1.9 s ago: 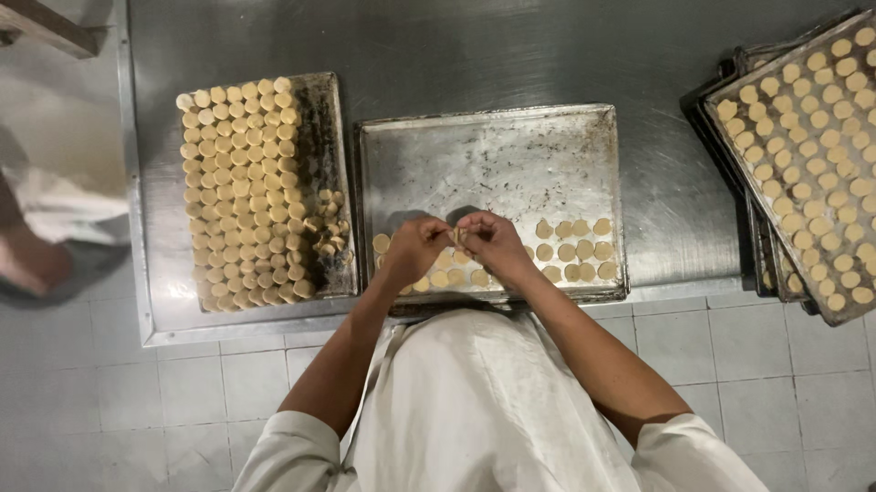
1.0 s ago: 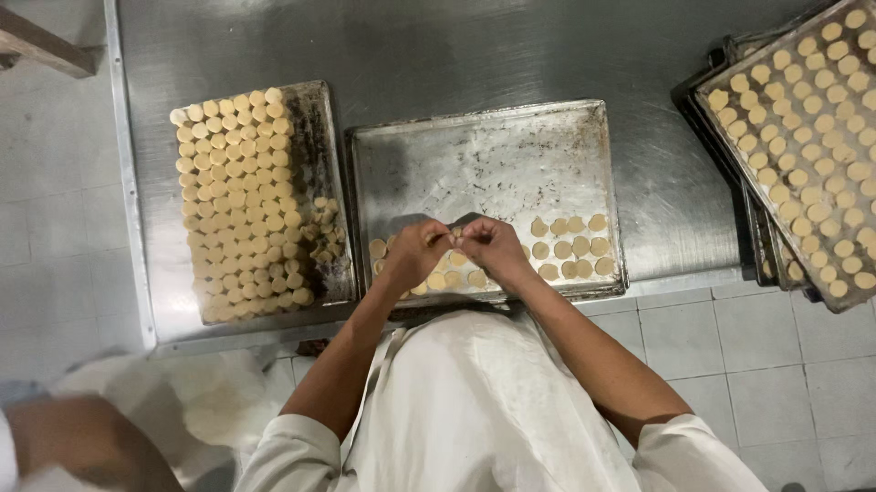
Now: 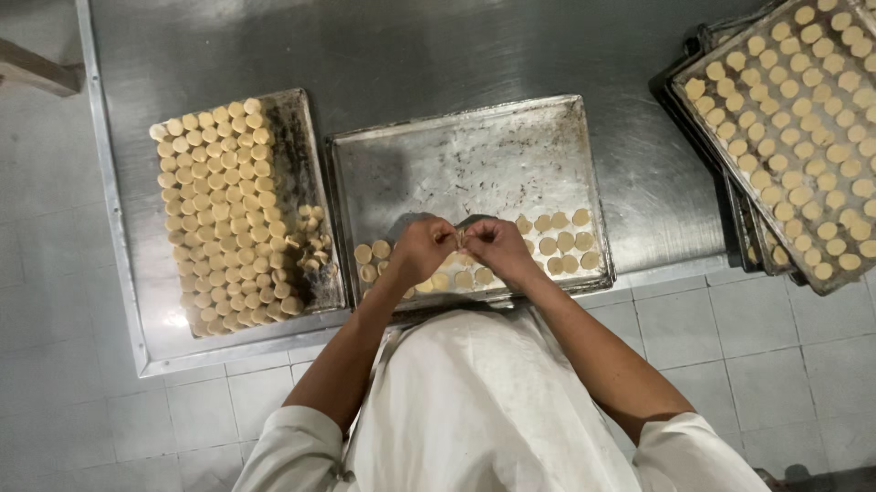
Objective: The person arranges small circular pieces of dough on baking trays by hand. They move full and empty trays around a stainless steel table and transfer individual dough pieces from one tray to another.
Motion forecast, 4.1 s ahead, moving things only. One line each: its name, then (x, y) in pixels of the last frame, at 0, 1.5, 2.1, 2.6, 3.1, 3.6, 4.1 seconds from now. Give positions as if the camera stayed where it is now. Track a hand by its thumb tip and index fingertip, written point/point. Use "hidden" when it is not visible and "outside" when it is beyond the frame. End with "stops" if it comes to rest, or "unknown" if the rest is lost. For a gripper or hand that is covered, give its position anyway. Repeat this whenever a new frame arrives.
stack of dough rounds: (253, 107) (253, 107) (270, 133) (299, 154) (399, 204) (553, 204) (552, 211)
left hand: (455, 240)/(453, 238) (256, 308)/(258, 300) (247, 296)/(250, 286) (247, 260)/(246, 252) (381, 209)/(385, 213) (481, 217)/(484, 218) (500, 225)/(509, 209)
right hand: (462, 241)/(465, 244) (293, 114)/(255, 81) (293, 142)/(272, 124) (311, 164)/(307, 146) (398, 216)/(395, 201) (553, 199)/(552, 189) (544, 215)/(544, 202)

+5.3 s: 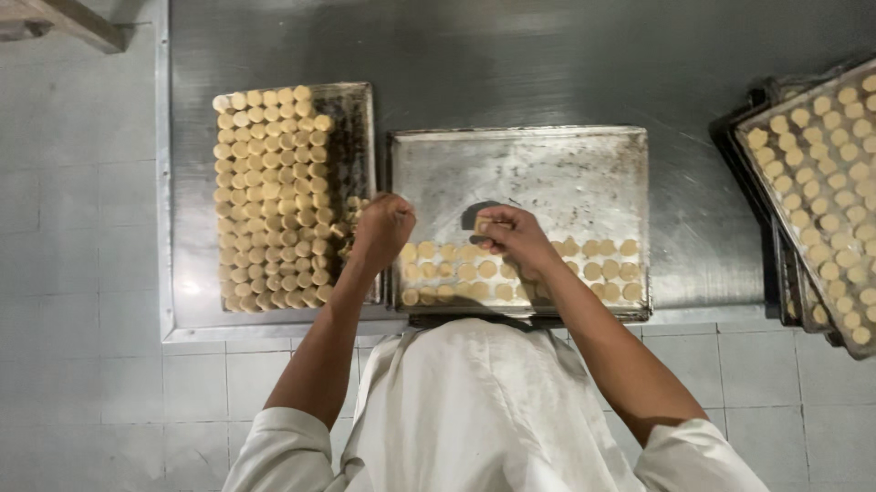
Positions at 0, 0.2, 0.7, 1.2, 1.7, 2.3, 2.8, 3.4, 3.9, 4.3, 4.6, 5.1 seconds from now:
stack of dough rounds: (489, 225) (464, 220) (454, 221) (467, 222) (493, 221) (524, 217) (534, 217) (558, 217) (590, 209) (589, 215) (589, 216) (600, 209)
left hand: (408, 216)/(404, 216) (405, 215)/(398, 219) (427, 223)/(428, 223) (445, 222)/(441, 224) (458, 222)/(450, 225) (506, 219)/(502, 223) (518, 216)/(512, 218) (528, 205)/(516, 205) (577, 204)/(570, 208) (572, 207)/(567, 212) (548, 205)/(541, 205) (560, 204)/(554, 203)
right hand: (484, 227)/(481, 217) (454, 227)/(452, 211) (442, 228)/(441, 216) (453, 228)/(454, 219) (480, 227)/(478, 214) (513, 223)/(512, 207) (527, 220)/(530, 218) (562, 216)/(562, 202) (586, 213)/(583, 199) (582, 212)/(578, 215) (591, 209)/(590, 205) (600, 216)/(598, 197)

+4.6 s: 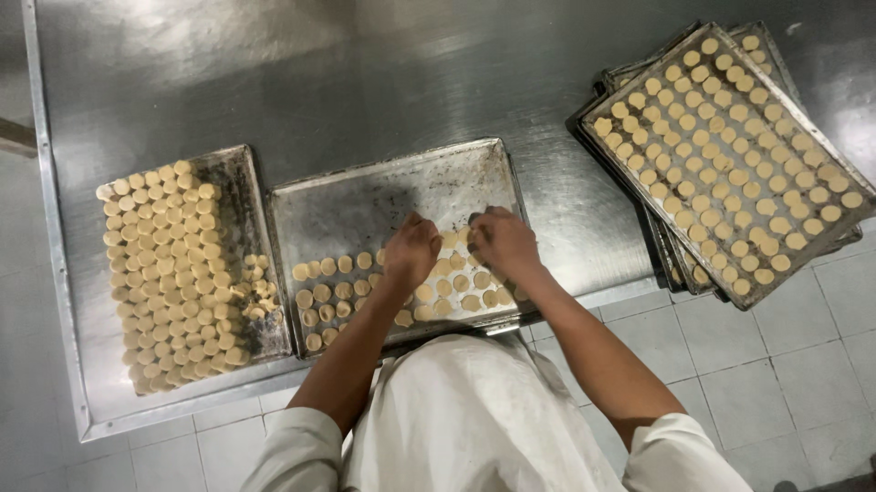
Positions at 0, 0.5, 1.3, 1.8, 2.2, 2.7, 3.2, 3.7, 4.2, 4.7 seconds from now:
stack of dough rounds: (476, 238) (484, 230) hidden hidden (479, 221) (498, 245) (521, 237) (516, 228) (486, 237) (469, 242)
left hand: (438, 236)/(432, 237) (443, 234)/(438, 234) (439, 239)/(440, 241) (397, 225)/(399, 227) (427, 238)/(426, 237) (484, 250)/(476, 252) (500, 237)/(492, 237) (498, 228)/(487, 231) (477, 237)/(476, 235) (441, 245)/(436, 248)
right hand: (476, 232)/(475, 228) (484, 237)/(479, 219) (446, 238)/(445, 225) (408, 182)/(408, 184) (488, 221)/(483, 216) (501, 251)/(500, 237) (521, 237)/(517, 229) (523, 229)/(525, 231) (494, 235)/(491, 239) (468, 241)/(466, 243)

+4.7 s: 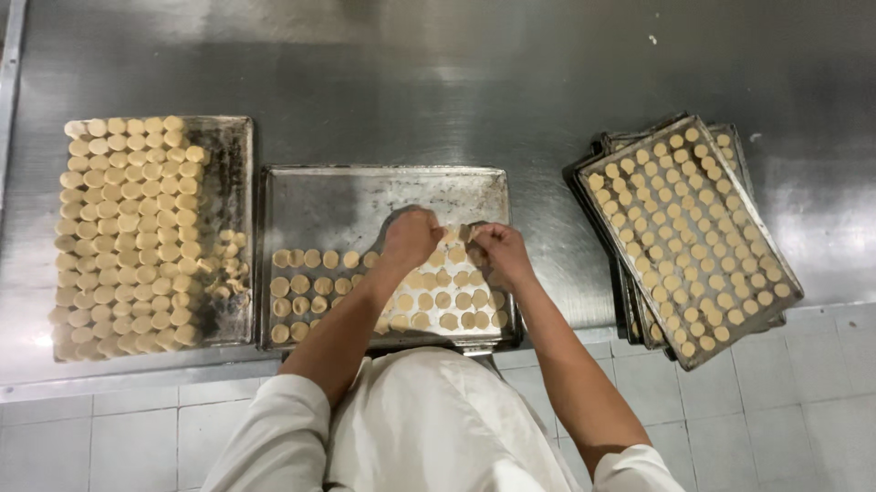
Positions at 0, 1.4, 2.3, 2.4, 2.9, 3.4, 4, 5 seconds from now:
stack of dough rounds: (196, 154) (196, 154) (196, 154) (196, 154) (196, 154) (196, 154) (188, 194) (279, 257)
left hand: (449, 231)/(442, 235) (479, 244)/(479, 248) (398, 233)/(389, 233) (403, 248)/(392, 248) (241, 298)/(240, 291) (199, 402)/(200, 393) (182, 367)/(183, 362) (302, 258)/(305, 254)
right hand: (473, 232)/(470, 234) (487, 247)/(483, 250) (468, 279)/(468, 274) (449, 273)/(446, 272) (304, 271)/(302, 268) (265, 188)/(248, 152) (251, 204)/(236, 193) (321, 260)/(321, 240)

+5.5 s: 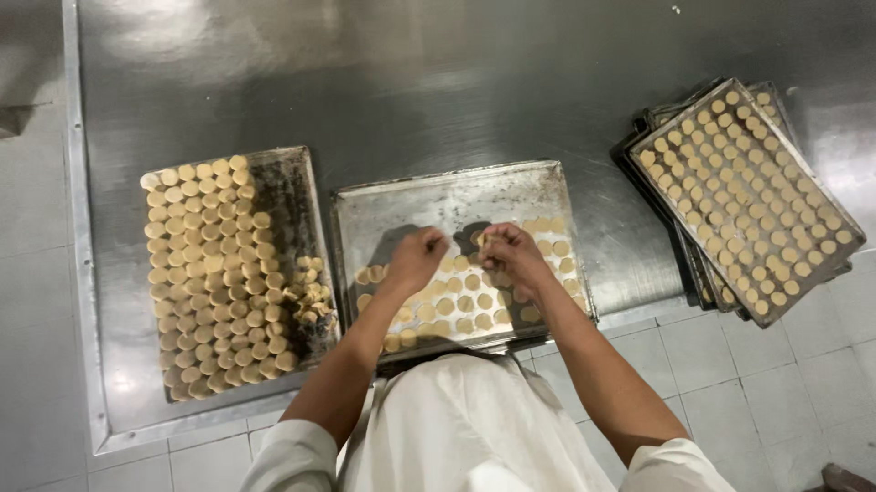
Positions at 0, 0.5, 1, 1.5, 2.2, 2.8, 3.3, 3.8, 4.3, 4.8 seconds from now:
stack of dough rounds: (486, 242) (481, 240) (452, 239) (405, 247) (362, 248) (349, 234) (351, 220) (358, 221) (381, 219) (426, 205)
left hand: (446, 242)/(443, 242) (461, 242)/(456, 239) (440, 243)/(437, 240) (402, 246)/(401, 245) (375, 250)/(372, 249) (361, 237)/(363, 238) (347, 236)/(336, 242) (366, 231)/(357, 242) (374, 232)/(364, 233) (420, 216)/(421, 217)
right hand: (482, 246)/(483, 235) (471, 247)/(468, 234) (451, 244)/(448, 233) (420, 250)/(416, 239) (387, 252)/(392, 248) (376, 233)/(377, 236) (383, 221)/(383, 225) (383, 227)/(384, 234) (409, 228)/(404, 222) (431, 220)/(427, 211)

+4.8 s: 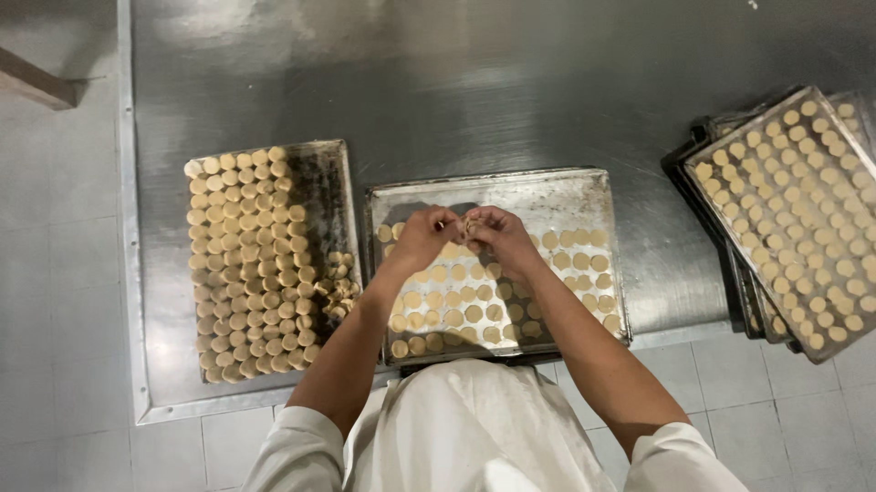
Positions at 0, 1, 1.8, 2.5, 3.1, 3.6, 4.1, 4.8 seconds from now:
stack of dough rounds: (469, 227) (510, 221) (538, 218) (563, 211) (573, 208) (591, 213) (595, 199) hidden
left hand: (460, 226)/(461, 226) (502, 223)/(497, 224) (534, 217)/(523, 220) (544, 210)/(531, 218) (568, 206)/(564, 205) (577, 205)/(568, 209) (593, 199)/(582, 196) (436, 300)/(428, 300)
right hand: (470, 229)/(467, 219) (510, 226)/(507, 214) (539, 224)/(533, 210) (566, 212)/(570, 213) (579, 213)/(579, 215) (598, 210)/(595, 214) (605, 201)/(592, 204) (453, 238)/(449, 231)

